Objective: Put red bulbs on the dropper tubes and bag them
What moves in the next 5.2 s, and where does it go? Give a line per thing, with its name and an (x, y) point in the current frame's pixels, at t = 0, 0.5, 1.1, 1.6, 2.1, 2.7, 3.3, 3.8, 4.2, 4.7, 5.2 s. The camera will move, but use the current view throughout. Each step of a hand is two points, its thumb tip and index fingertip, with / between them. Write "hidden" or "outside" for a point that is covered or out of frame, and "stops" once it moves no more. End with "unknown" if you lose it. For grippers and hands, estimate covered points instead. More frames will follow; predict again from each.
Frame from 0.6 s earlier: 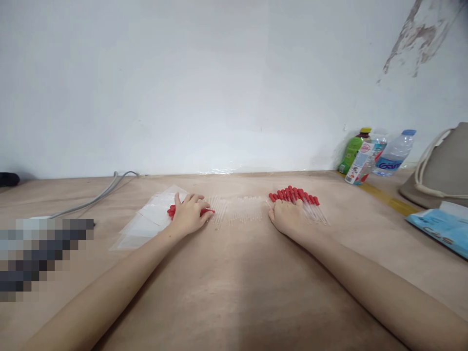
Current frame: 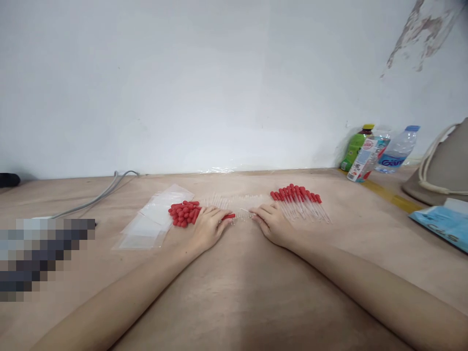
red rubber bulb: (229, 216) (230, 218) (233, 224) (232, 223) (232, 224) (230, 223) (229, 226) (230, 223) (274, 189) (275, 192) hidden
clear dropper tube: (254, 214) (247, 221) (247, 224) (246, 222) (246, 224) (246, 221) (245, 224) (246, 225) (281, 200) hidden hidden
left hand: (232, 220)/(232, 215) (233, 221)/(236, 218) (234, 224)/(240, 225) (236, 226)/(239, 227) (236, 227)/(238, 228) (237, 227)/(237, 223) (236, 229)/(237, 227) (234, 227)/(235, 220) (227, 225)/(230, 214) stops
right hand: (255, 217)/(249, 212) (251, 223)/(244, 221) (252, 223)/(243, 221) (251, 222)/(245, 223) (249, 223)/(249, 228) (252, 223)/(251, 224) (246, 223)/(248, 228) (247, 226)/(248, 229) (280, 197)/(280, 198) (273, 201)/(277, 205) (266, 202)/(268, 206)

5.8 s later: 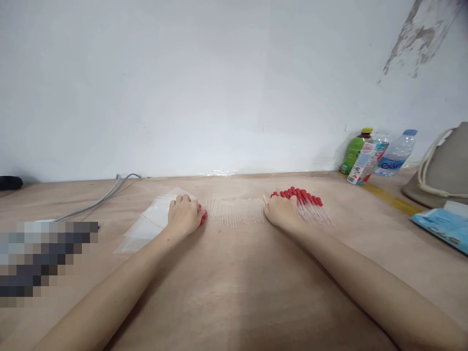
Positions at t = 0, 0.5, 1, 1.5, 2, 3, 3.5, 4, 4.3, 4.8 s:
red rubber bulb: hidden (233, 223) (235, 224) (235, 225) (239, 233) (238, 229) stops
clear dropper tube: (266, 205) (259, 216) (253, 225) stops
left hand: (204, 209)/(196, 214) (236, 224)/(235, 223) (240, 228)/(239, 226) (238, 227)/(240, 226) (241, 235)/(244, 235) (243, 231)/(247, 229) (243, 235)/(247, 233) (243, 233)/(246, 231) (239, 230)/(240, 226) (240, 232)/(243, 230)
right hand: (269, 204)/(272, 209) (266, 223)/(260, 218) (259, 230)/(254, 226) (257, 234)/(252, 232) (261, 232)/(254, 234) (260, 228)/(253, 227) (255, 232)/(249, 234) (252, 230)/(251, 235) (255, 227)/(253, 230) (255, 228)/(254, 234)

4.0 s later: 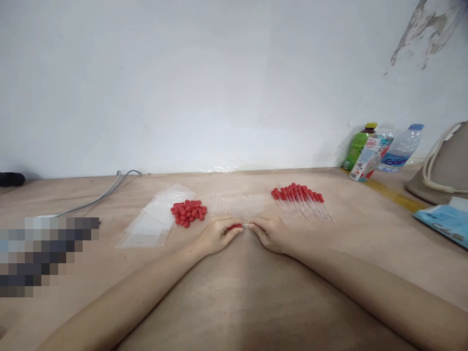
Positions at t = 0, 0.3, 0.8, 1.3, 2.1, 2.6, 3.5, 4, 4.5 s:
red rubber bulb: (235, 226) (237, 223) (236, 224) (237, 224) (283, 192) hidden hidden hidden hidden
clear dropper tube: (251, 225) (253, 222) (253, 225) (253, 224) (290, 203) hidden hidden hidden hidden
red rubber bulb: hidden hidden hidden hidden hidden hidden (197, 210) (219, 207) (238, 218)
clear dropper tube: hidden hidden hidden hidden hidden (263, 206) (263, 212) (262, 213) (257, 219)
right hand: (251, 226)/(250, 231) (255, 223)/(253, 226) (255, 224)/(254, 230) (253, 226)/(251, 228) (283, 196)/(288, 200) (266, 202)/(269, 210) (269, 215)/(270, 216) (267, 215)/(263, 215) (263, 221)/(258, 220)

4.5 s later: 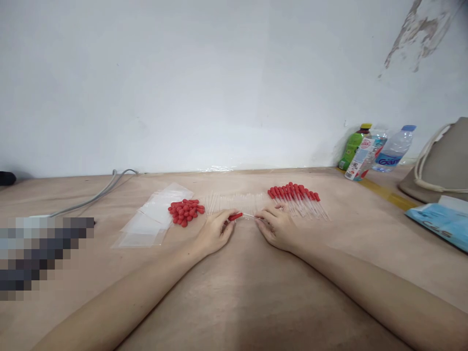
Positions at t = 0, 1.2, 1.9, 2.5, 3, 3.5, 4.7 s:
red rubber bulb: (235, 216) (238, 226) (238, 226) (236, 222) (237, 225) (240, 224) (268, 194)
left hand: (233, 222)/(240, 212) (239, 227)/(244, 227) (240, 228)/(243, 226) (241, 224)/(244, 222) (242, 228)/(246, 225) (241, 228)/(241, 211) (239, 228)/(243, 218)
right hand: (260, 220)/(255, 219) (257, 224)/(252, 226) (255, 224)/(255, 230) (257, 223)/(252, 223) (254, 224)/(255, 229) (255, 223)/(256, 225) (269, 198)/(275, 204)

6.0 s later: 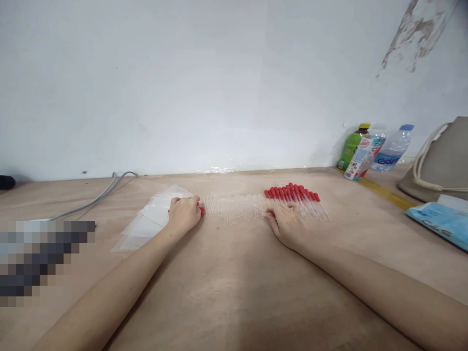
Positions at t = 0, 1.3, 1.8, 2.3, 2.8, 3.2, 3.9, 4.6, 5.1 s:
red rubber bulb: hidden (237, 217) (241, 229) (240, 229) (239, 225) (239, 222) (239, 223) (239, 225) (265, 187)
clear dropper tube: (263, 211) (254, 220) (254, 228) (254, 228) (252, 224) (252, 221) (252, 223) (251, 226) (278, 196)
left hand: (195, 207)/(198, 209) (238, 220)/(243, 217) (237, 229)/(244, 227) (240, 231)/(243, 229) (242, 228)/(243, 225) (239, 224)/(242, 218) (241, 224)/(241, 225) (243, 227)/(243, 226) (240, 237)/(246, 223)
right hand: (267, 214)/(268, 215) (259, 224)/(256, 224) (260, 229)/(256, 232) (260, 228)/(256, 232) (256, 224)/(253, 225) (253, 222)/(252, 223) (254, 225)/(250, 226) (249, 224)/(250, 230) (274, 195)/(274, 201)

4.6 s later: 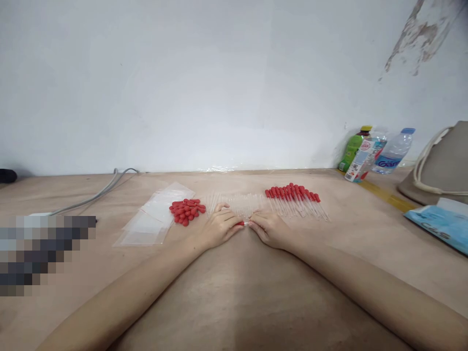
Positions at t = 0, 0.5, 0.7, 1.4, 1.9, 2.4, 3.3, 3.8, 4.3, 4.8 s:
red rubber bulb: (240, 223) (266, 186) (277, 189) hidden hidden hidden hidden hidden hidden hidden
clear dropper tube: (252, 224) (278, 196) (286, 198) hidden hidden hidden hidden hidden hidden hidden
red rubber bulb: hidden hidden hidden hidden hidden (195, 201) (234, 217) (236, 219) (238, 223) (237, 227)
clear dropper tube: hidden hidden hidden (259, 205) (261, 204) (258, 212) (252, 219) (252, 222) (252, 222) (251, 226)
left hand: (243, 225)/(243, 225) (240, 235)/(247, 221) (241, 237)/(248, 228) (239, 232)/(247, 228) (194, 194)/(197, 194) (198, 200)/(199, 201) (237, 219)/(235, 215) (240, 222)/(242, 221) (241, 226)/(243, 226) (243, 230)/(244, 229)
right hand: (250, 223)/(250, 228) (275, 195)/(275, 201) (276, 193)/(279, 201) (263, 202)/(265, 203) (262, 204)/(265, 205) (262, 217)/(256, 214) (259, 222)/(256, 221) (257, 225)/(253, 226) (260, 222)/(253, 225) (254, 226)/(252, 230)

